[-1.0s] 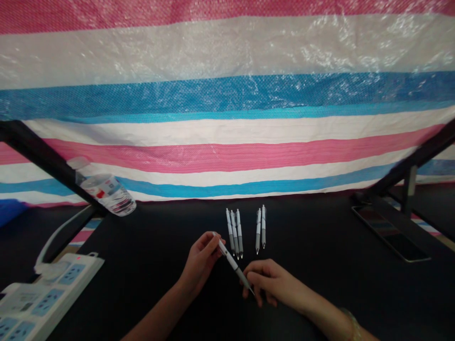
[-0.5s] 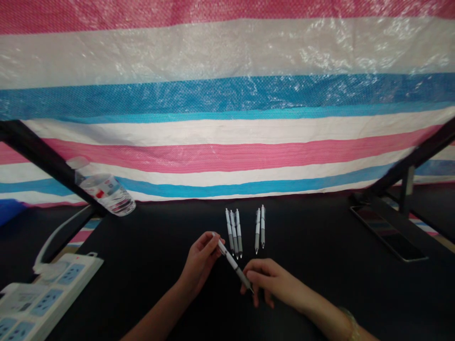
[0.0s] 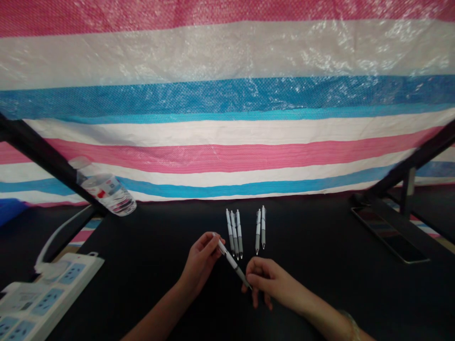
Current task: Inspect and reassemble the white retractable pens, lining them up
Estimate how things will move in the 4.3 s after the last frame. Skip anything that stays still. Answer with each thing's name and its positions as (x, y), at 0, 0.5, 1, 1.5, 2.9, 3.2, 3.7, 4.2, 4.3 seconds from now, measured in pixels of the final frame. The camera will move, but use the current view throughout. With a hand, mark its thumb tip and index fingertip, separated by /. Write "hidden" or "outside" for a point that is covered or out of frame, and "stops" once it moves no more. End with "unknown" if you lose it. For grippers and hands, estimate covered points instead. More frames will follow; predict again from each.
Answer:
right hand: (243, 280)/(248, 279) (246, 280)/(244, 269) (248, 285)/(245, 273) (247, 285)/(246, 274) (247, 295)/(248, 282) (248, 294)/(249, 281) (248, 289)/(246, 267) (243, 281)/(249, 273) (245, 270)/(247, 279)

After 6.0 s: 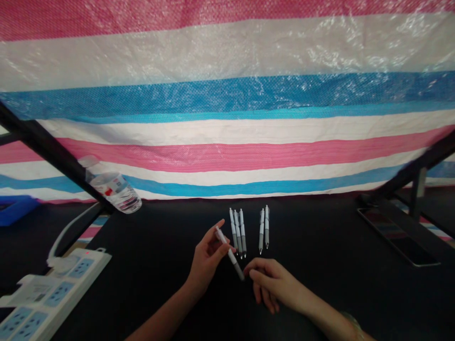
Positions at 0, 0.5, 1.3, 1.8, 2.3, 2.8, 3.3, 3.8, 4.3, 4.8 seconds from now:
white retractable pen with grey grip: (230, 255) (231, 259) (228, 259) (227, 248) (231, 232) stops
white retractable pen with grey grip: (262, 231) (262, 231) (262, 231) (262, 231) (262, 231) (262, 230) (262, 234) (271, 248) (246, 259) (241, 264)
left hand: (229, 243)/(223, 221) (231, 244)/(221, 230) (227, 238)/(218, 227) (228, 230)/(219, 218) (229, 221)/(226, 211) (229, 248)/(228, 234) (227, 248)/(226, 235) (224, 247)/(222, 237) (236, 264)/(235, 259) (232, 260)/(229, 268)
right hand: (246, 270)/(244, 278) (246, 274)/(243, 276) (247, 276)/(244, 277) (248, 276)/(244, 277) (249, 280)/(245, 279) (265, 257)/(255, 253) (259, 260)/(259, 261) (280, 247)/(286, 252) (268, 244)/(276, 252) (256, 262)/(257, 275)

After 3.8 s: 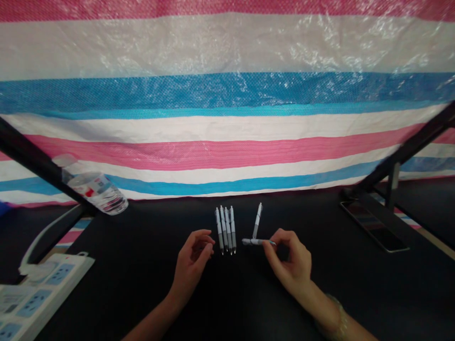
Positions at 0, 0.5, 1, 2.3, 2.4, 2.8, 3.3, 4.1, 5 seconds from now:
white retractable pen with grey grip: (259, 242) (234, 255) (230, 260) (228, 261) (228, 261) (227, 260) (227, 258) (228, 252) (226, 257)
left hand: (212, 244)/(211, 235) (224, 260)/(223, 255) (220, 257)/(217, 265) (216, 254)/(214, 263) (215, 255)/(214, 263) (214, 254)/(214, 262) (213, 254)/(213, 260) (208, 251)/(208, 258) (211, 252)/(209, 261)
right hand: (266, 241)/(272, 246) (255, 239)/(263, 246) (244, 257)/(245, 270) (244, 260)/(248, 267) (247, 249)/(253, 272) (245, 257)/(252, 264) (246, 250)/(249, 261) (268, 244)/(270, 243) (245, 258)/(249, 253)

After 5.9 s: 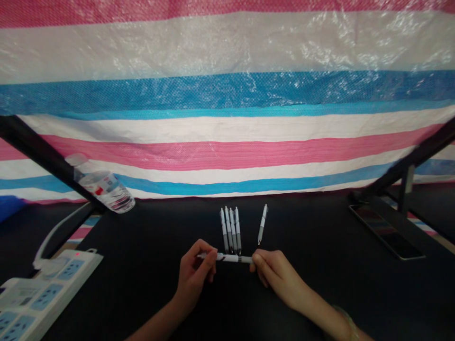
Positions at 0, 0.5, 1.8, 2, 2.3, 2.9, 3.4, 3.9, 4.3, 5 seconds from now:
white retractable pen with grey grip: (230, 258) (227, 255) (229, 261) (230, 261) (230, 252) (225, 264) stops
left hand: (216, 250)/(215, 258) (212, 247)/(211, 256) (215, 251)/(215, 257) (216, 252)/(216, 256) (222, 248)/(221, 243) (226, 251)/(218, 227) (225, 249)/(218, 229) (224, 247)/(215, 228) (222, 245)/(213, 226) (225, 247)/(216, 227)
right hand: (252, 254)/(252, 273) (252, 261)/(254, 269) (250, 255)/(260, 288) (250, 253)/(262, 284) (246, 259)/(248, 284) (243, 264)/(239, 277) stops

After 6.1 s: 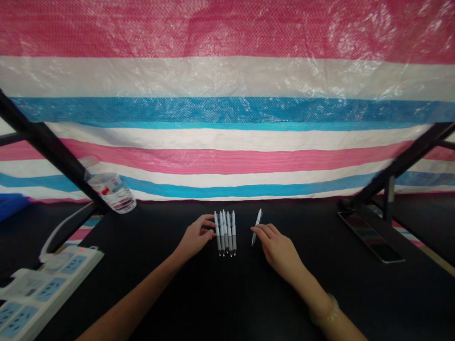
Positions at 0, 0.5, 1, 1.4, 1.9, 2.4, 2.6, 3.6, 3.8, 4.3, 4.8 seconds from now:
white retractable pen with grey grip: (257, 226) (258, 229) (257, 245) (239, 263) (237, 268) (235, 264) (235, 264) (232, 258) stops
left hand: (215, 232)/(215, 219) (220, 239)/(222, 227) (230, 266)/(229, 240) (229, 269)/(229, 262) (222, 266)/(221, 273) (217, 263)/(218, 268) (217, 262)/(218, 267) (209, 255)/(210, 260) (207, 255)/(208, 259) (215, 260)/(215, 264) (216, 260)/(216, 264)
right hand: (264, 240)/(251, 229) (257, 242)/(251, 243) (270, 236)/(278, 241) (257, 253)/(251, 265) (255, 265)/(250, 263) (257, 255)/(261, 280) (256, 256)/(259, 278) (265, 255)/(268, 257) (270, 254)/(272, 256) (254, 263)/(254, 263) (255, 259)/(251, 257)

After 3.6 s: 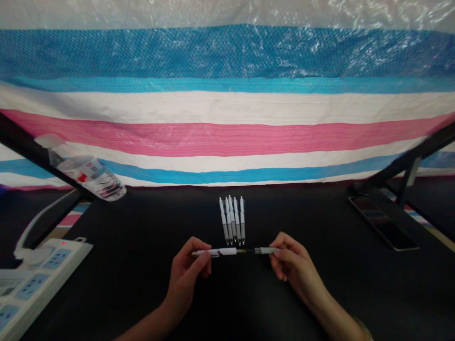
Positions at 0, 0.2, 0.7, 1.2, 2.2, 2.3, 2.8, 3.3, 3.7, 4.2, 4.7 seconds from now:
white retractable pen with grey grip: (234, 251) (233, 251) (234, 258) (234, 256) (232, 256) (230, 254) (224, 255) (224, 259) (222, 256) (221, 255) (217, 224)
left hand: (208, 250)/(209, 253) (206, 250)/(207, 253) (215, 255)/(215, 258) (215, 256)/(216, 259) (217, 251)/(217, 252) (219, 251)/(218, 247) (222, 243)/(214, 219) (222, 245)/(217, 224) (221, 241)/(213, 219) (219, 239)/(212, 221) (220, 214)/(213, 198)
right hand: (272, 249)/(275, 250) (277, 247)/(279, 248) (260, 259)/(259, 256) (261, 255)/(255, 250) (253, 262)/(261, 280) (251, 265)/(255, 280) (246, 269)/(237, 267) (245, 267)/(238, 268) (245, 267)/(238, 267) (245, 270)/(239, 269) (247, 263)/(241, 264)

